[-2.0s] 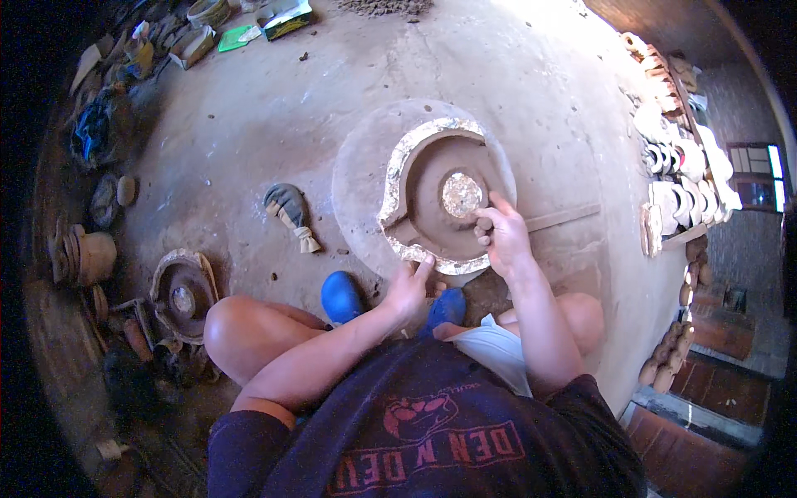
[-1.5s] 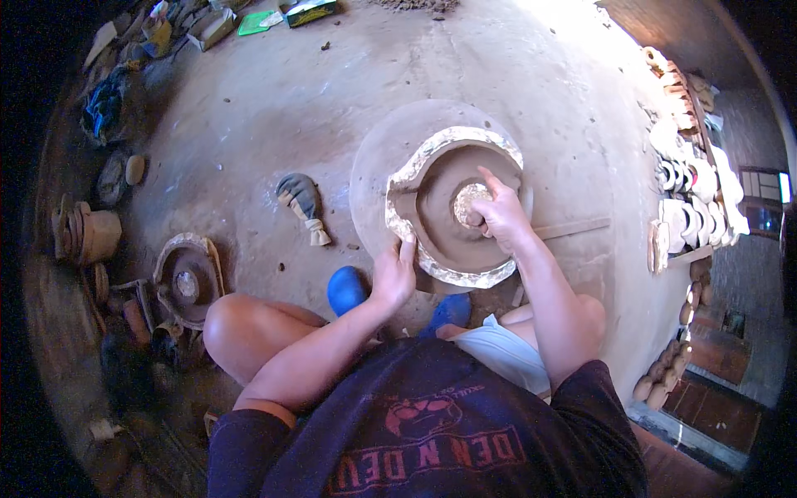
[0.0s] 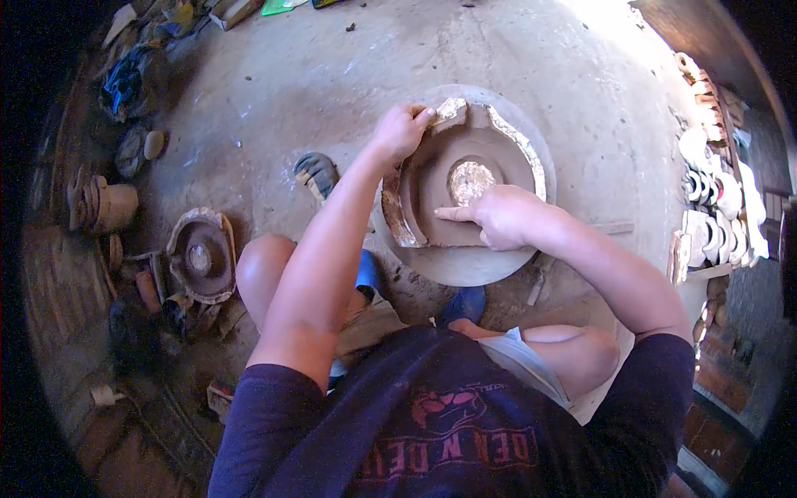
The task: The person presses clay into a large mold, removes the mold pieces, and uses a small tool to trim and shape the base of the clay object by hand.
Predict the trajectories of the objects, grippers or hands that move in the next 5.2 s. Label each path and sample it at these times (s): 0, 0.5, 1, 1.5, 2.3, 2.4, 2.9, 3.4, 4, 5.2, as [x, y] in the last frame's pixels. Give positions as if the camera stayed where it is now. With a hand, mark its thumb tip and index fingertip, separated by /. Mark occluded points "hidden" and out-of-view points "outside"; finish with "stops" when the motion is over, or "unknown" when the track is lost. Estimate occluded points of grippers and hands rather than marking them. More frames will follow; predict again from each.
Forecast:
clay-lined plaster mold half: [463, 177] [451, 166] [429, 156] [438, 146] [465, 164] stops
clay-lined plaster mold half: [202, 255] [202, 255] hidden hidden [197, 221] [205, 234] [206, 225] [198, 219] [181, 252] [304, 417]
round pottery turntable: [463, 189] [454, 183] [437, 190] stops
left hand: [435, 112]/[427, 116] [389, 82]/[385, 87] [363, 126]/[374, 127] [368, 139]/[360, 130] [161, 265]/[172, 281] [185, 271]/[196, 266] [185, 265]/[189, 251] [187, 226]/[196, 221] [163, 334]/[160, 307] [121, 347]/[118, 159]
right hand: [492, 229]/[443, 215] [597, 232]/[583, 225] [609, 324]/[602, 320] [531, 443]/[538, 445] [513, 341]/[524, 341] [531, 340]/[542, 341] [536, 332]/[545, 336] [575, 300]/[581, 303] [330, 163]/[312, 140] [505, 222]/[411, 171]

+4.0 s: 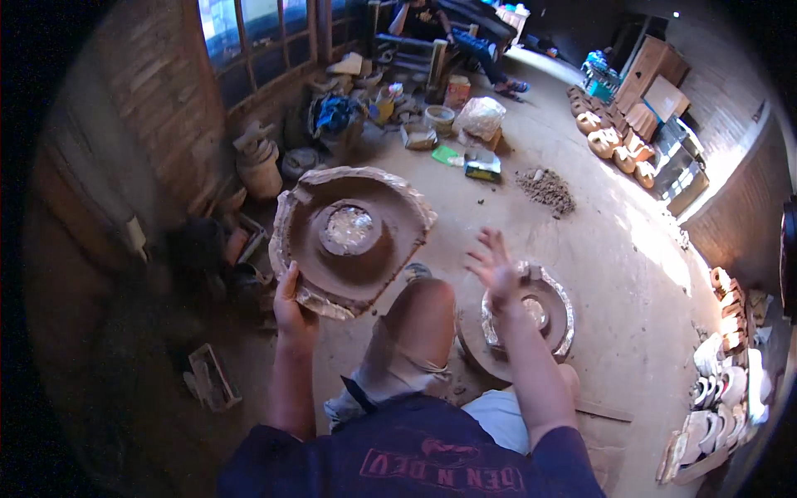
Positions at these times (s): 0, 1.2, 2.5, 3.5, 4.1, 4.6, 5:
clay-lined plaster mold half: [351, 240] [447, 314] [537, 299] [528, 306] stops
left hand: [289, 267]/[301, 254] [435, 189]/[472, 154] [524, 273]/[512, 277] [519, 280]/[489, 284] [519, 281]/[483, 285] [520, 278]/[506, 284] [518, 274]/[502, 282]
right hand: [502, 239]/[483, 233] [581, 268]/[544, 248] [581, 294]/[582, 284] [568, 295]/[563, 292] [566, 294]/[569, 298] [567, 291]/[547, 298] [571, 300]/[553, 303]

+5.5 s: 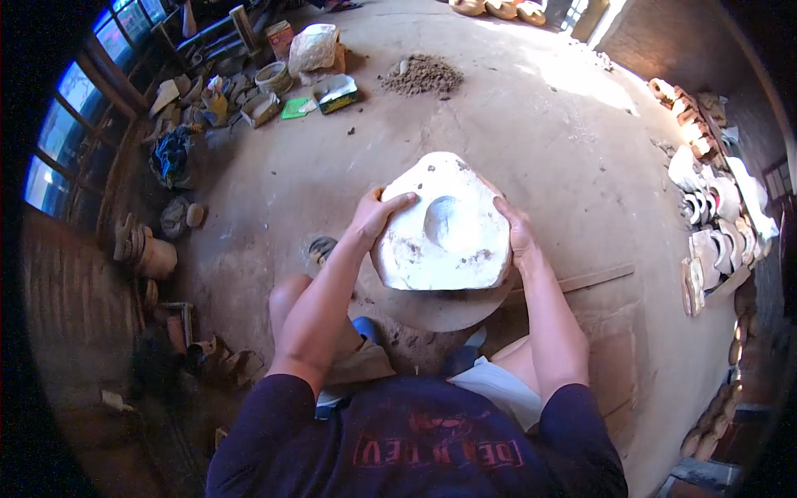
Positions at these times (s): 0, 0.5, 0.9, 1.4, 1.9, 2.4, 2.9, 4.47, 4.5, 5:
clay-lined plaster mold half: hidden [461, 166] [464, 177] [462, 184] [459, 183] [456, 186] [428, 201] [440, 240] stops
clay-lined plaster mold half: [441, 225] [454, 222] [457, 231] [456, 228] [458, 235] [452, 236] [469, 234] [447, 181] [442, 180] [440, 181]
left hand: [410, 198]/[395, 197] [425, 246]/[394, 183] [440, 255]/[415, 172] [468, 251]/[443, 174] [421, 224]/[409, 187] [379, 207]/[397, 191] [447, 271]/[427, 175] [380, 189]/[392, 174] stops
right hand: [493, 200]/[481, 200] [521, 227]/[518, 197] [515, 217]/[508, 185] [496, 188]/[487, 183] [538, 208]/[510, 198] [533, 213]/[505, 202] [526, 225]/[503, 230] [510, 234]/[492, 207] [513, 232]/[494, 206] [520, 221]/[496, 200]

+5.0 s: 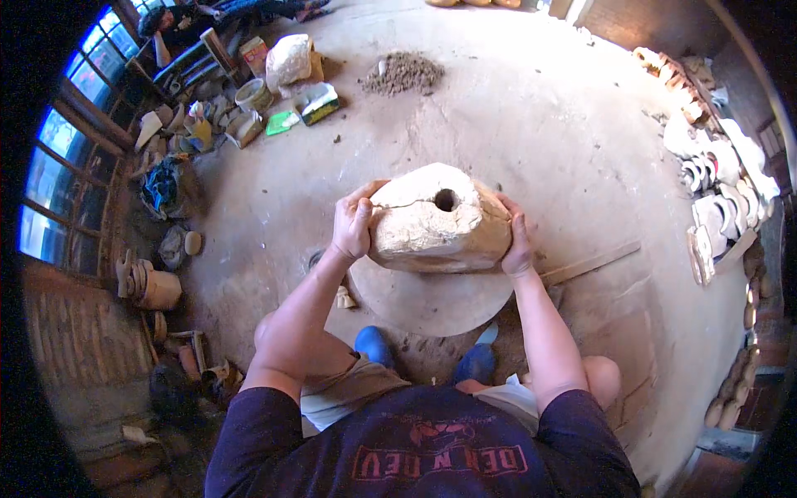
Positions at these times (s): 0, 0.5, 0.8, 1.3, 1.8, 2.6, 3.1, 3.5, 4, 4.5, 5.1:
clay-lined plaster mold half: [438, 239] [437, 271] [436, 361] hidden hidden hidden hidden hidden [458, 261] stops
clay-lined plaster mold half: [433, 182] [435, 228] [435, 291] [443, 252] [439, 248] [437, 250] [435, 245] [429, 239] [449, 231] [453, 239] [453, 239]
left hand: [369, 198]/[387, 186] [359, 213]/[383, 207] [364, 253]/[381, 252] [393, 228]/[388, 216] [402, 216]/[385, 194] [397, 217]/[383, 196] [391, 219]/[378, 201] [372, 228]/[361, 206] [468, 260]/[474, 217] [432, 266]/[462, 247] [419, 236]/[452, 222]
right hand: [522, 213]/[494, 193] [511, 218]/[485, 212] [511, 256]/[486, 249] [507, 235]/[505, 213] [467, 136]/[454, 175] [481, 134]/[469, 170] [495, 178]/[482, 207] [494, 230]/[472, 252] [592, 419]/[600, 414] outside outside

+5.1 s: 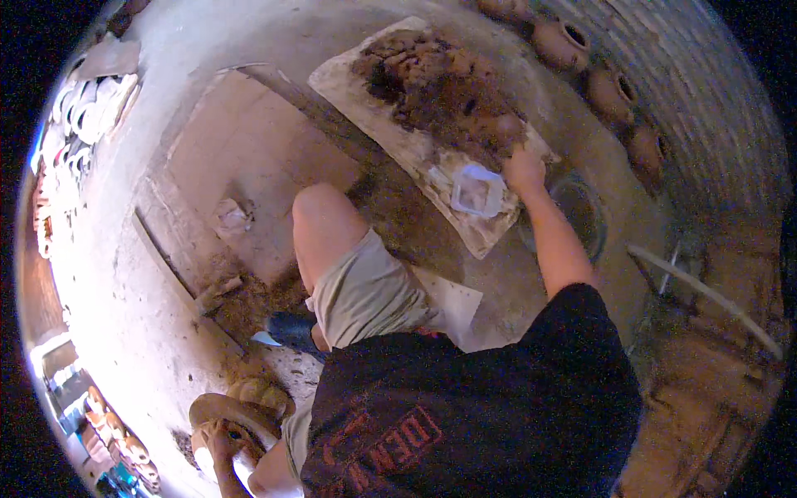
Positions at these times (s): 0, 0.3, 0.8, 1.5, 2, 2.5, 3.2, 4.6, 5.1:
small lump of wet clay: hidden hidden hidden hidden [226, 292] [282, 390] [252, 404] [218, 451] [219, 453]
left hand: [244, 442]/[221, 425] [229, 453]/[206, 449] [245, 459]/[211, 458] [250, 450]/[212, 448] [223, 372]/[229, 353] [272, 392]/[294, 378] [239, 446]/[241, 442] [219, 450]/[215, 452] [220, 451]/[214, 453]
right hand: [510, 156]/[520, 150] [500, 143]/[505, 133] [485, 132]/[497, 135] [476, 131]/[486, 120] [243, 301]/[226, 290] [288, 396]/[273, 390] [255, 416]/[251, 412] [262, 441]/[253, 445] [252, 419]/[248, 427]

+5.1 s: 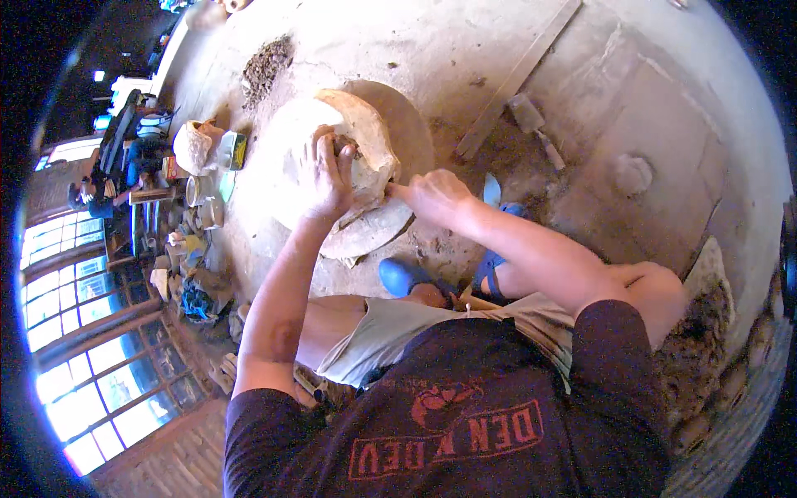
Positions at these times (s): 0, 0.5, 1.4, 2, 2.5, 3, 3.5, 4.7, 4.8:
small lump of wet clay: [341, 144] [348, 144] [346, 143] [347, 151] [345, 152] [346, 150] [353, 148] [432, 267] [425, 268]
left hand: [348, 147]/[336, 132] [353, 152]/[339, 133] [351, 151]/[339, 131] [352, 154]/[341, 133] [354, 157]/[342, 136] [352, 156]/[342, 140] [355, 156]/[342, 135] [431, 263]/[437, 269] [423, 258]/[436, 270]
right hand: [412, 199]/[394, 189] [420, 200]/[407, 190] [395, 222]/[385, 206] [376, 228]/[378, 226] [366, 219]/[380, 218] [398, 203]/[373, 188] [398, 227]/[383, 198] [431, 280]/[433, 256] [429, 279]/[432, 260]

